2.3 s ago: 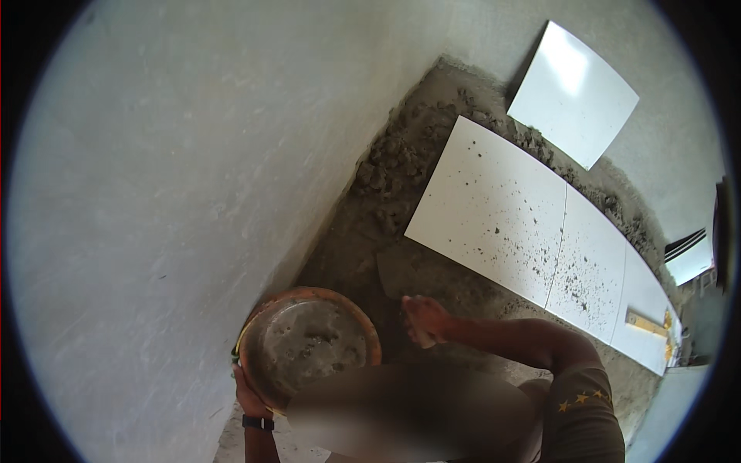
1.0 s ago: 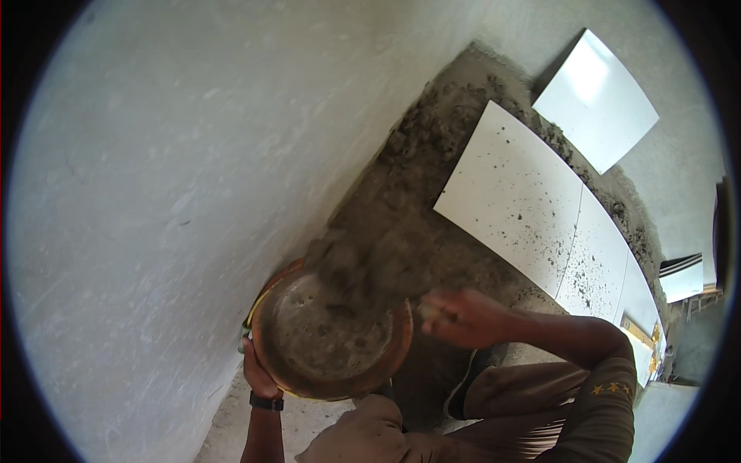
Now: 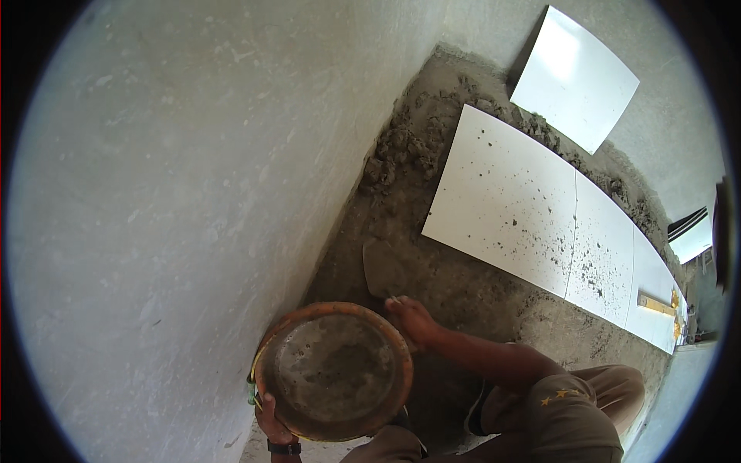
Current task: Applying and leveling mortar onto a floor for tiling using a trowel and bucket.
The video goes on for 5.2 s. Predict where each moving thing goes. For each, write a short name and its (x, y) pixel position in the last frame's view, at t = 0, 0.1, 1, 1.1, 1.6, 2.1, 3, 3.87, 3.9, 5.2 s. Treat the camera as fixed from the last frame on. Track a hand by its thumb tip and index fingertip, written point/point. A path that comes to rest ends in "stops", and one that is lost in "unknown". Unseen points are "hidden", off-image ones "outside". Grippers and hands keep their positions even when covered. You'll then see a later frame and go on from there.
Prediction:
orange mortar bucket: (333, 372) (332, 373) (333, 372) (336, 370) (334, 368) (335, 368) (324, 377) (326, 397) (325, 398) (334, 374)
wooden-handled trowel: (386, 284) (376, 261) (403, 186) (406, 202) (368, 361) (350, 367) (427, 216) (447, 142) (446, 133) (406, 220)
left hand: (267, 397)/(268, 379) (265, 399)/(266, 381) (268, 398)/(271, 378) (268, 397)/(272, 379) (266, 394)/(272, 384) (266, 394)/(271, 386) (262, 405)/(267, 386) (254, 416)/(256, 405) (253, 416)/(256, 405) (263, 402)/(267, 398)
right hand: (389, 294)/(387, 304) (375, 270)/(374, 281) (403, 202)/(406, 214) (418, 232)/(421, 243) (418, 386)/(400, 367) (416, 383)/(399, 362) (456, 218)/(455, 207) (478, 131)/(477, 125) (477, 126)/(476, 121) (450, 214)/(448, 213)

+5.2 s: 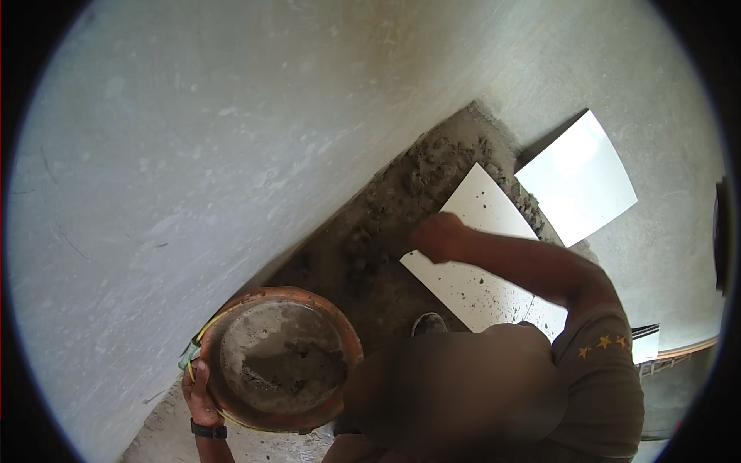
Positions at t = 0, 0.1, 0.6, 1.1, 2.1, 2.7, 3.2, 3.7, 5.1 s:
orange mortar bucket: (279, 359) (280, 359) (276, 363) (268, 373) (258, 371) (254, 382) (262, 373) (265, 370) (279, 362)
wooden-handled trowel: (394, 241) (389, 264) (472, 161) (457, 168) (404, 236) (450, 154) (401, 231) (369, 273) (438, 196)
left hand: (200, 364)/(204, 362) (200, 365)/(204, 361) (195, 365)/(201, 360) (187, 374)/(195, 359) (182, 373)/(192, 357) (179, 383)/(187, 375) (183, 373)/(194, 358) (188, 369)/(195, 355) (195, 366)/(204, 355)
right hand: (435, 251)/(433, 249) (425, 269)/(422, 264) (479, 187)/(483, 181) (453, 181)/(455, 188) (403, 248)/(410, 243) (441, 176)/(444, 179) (397, 255)/(403, 247) (395, 303)/(391, 288) (457, 204)/(459, 205)

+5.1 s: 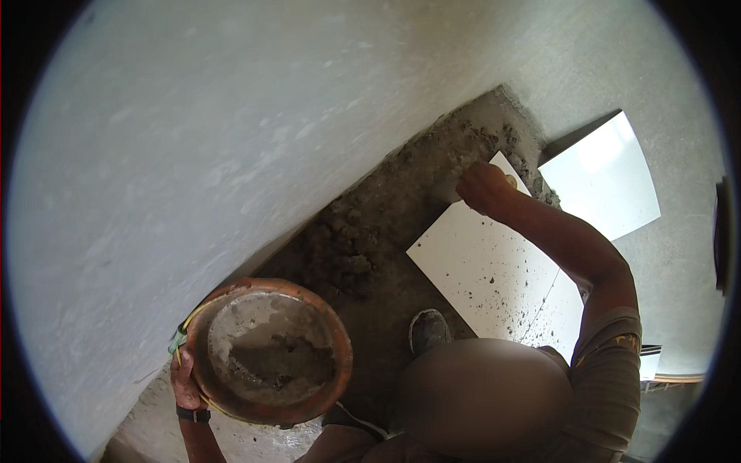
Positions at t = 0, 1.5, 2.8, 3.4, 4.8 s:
wooden-handled trowel: (454, 185) (481, 168) (443, 356) (350, 281) (407, 292)
left hand: (184, 352)/(195, 339) (183, 358)/(190, 342) (182, 350)/(193, 332) (192, 385)/(196, 368) (208, 410)/(210, 392)
right hand: (474, 195)/(476, 197) (503, 169)/(505, 172) (458, 365)/(460, 358) (358, 298)/(366, 307) (404, 340)/(411, 325)

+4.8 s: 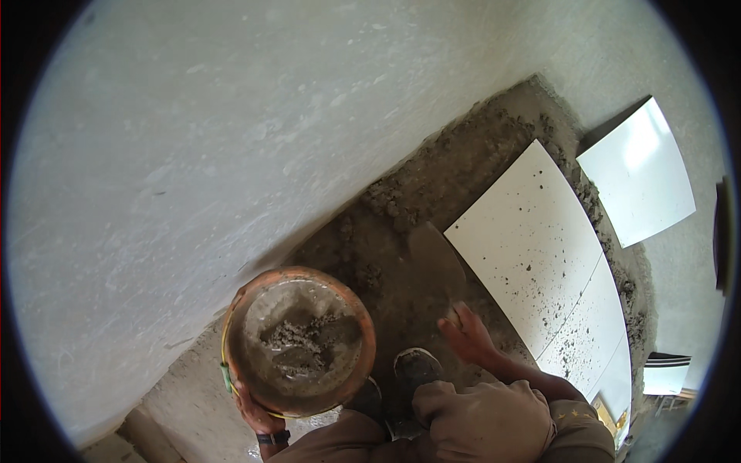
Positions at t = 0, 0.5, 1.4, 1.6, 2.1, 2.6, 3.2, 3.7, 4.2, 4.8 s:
orange mortar bucket: (300, 341) (294, 347) (296, 341) (297, 338) (293, 345) (277, 369) (284, 369) (284, 367) (282, 366) (276, 369)
wooden-handled trowel: (443, 278) (392, 226) (324, 329) (323, 337) (340, 317) (415, 336) (368, 222) (360, 227) (293, 352) (418, 235)
left hand: (236, 385)/(241, 369) (235, 391)/(241, 372) (244, 384)/(243, 371) (246, 387)/(240, 374) (243, 386)/(241, 373) (226, 404)/(232, 392) (232, 402)/(237, 389) (233, 401)/(236, 387) (231, 402)/(234, 389) (228, 403)/(233, 388)
right hand: (438, 326)/(446, 312) (370, 245)/(376, 251) (370, 372)/(363, 348) (372, 372)/(362, 348) (392, 360)/(386, 338) (437, 340)/(446, 328) (384, 233)/(391, 218) (396, 230)/(406, 217) (345, 346)/(334, 331) (403, 281)/(416, 271)

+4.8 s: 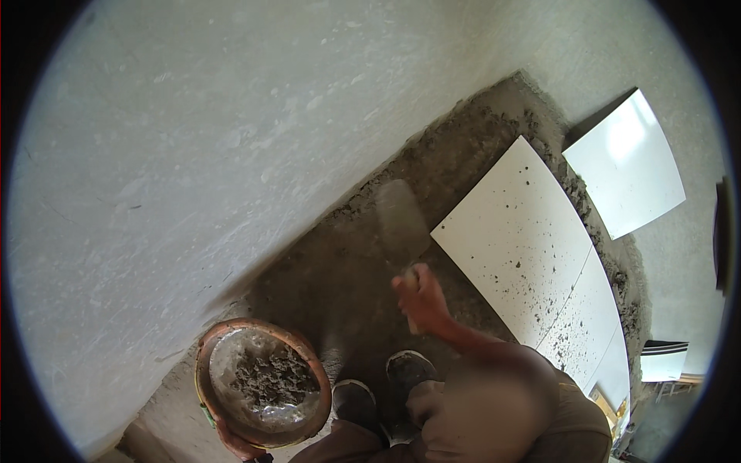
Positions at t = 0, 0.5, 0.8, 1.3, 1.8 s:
wooden-handled trowel: (405, 237) (390, 241) (452, 161) (431, 183) (393, 227)
right hand: (391, 286)/(404, 275) (383, 266)/(396, 258) (431, 175)/(438, 177) (411, 208)/(428, 198) (387, 273)/(399, 249)

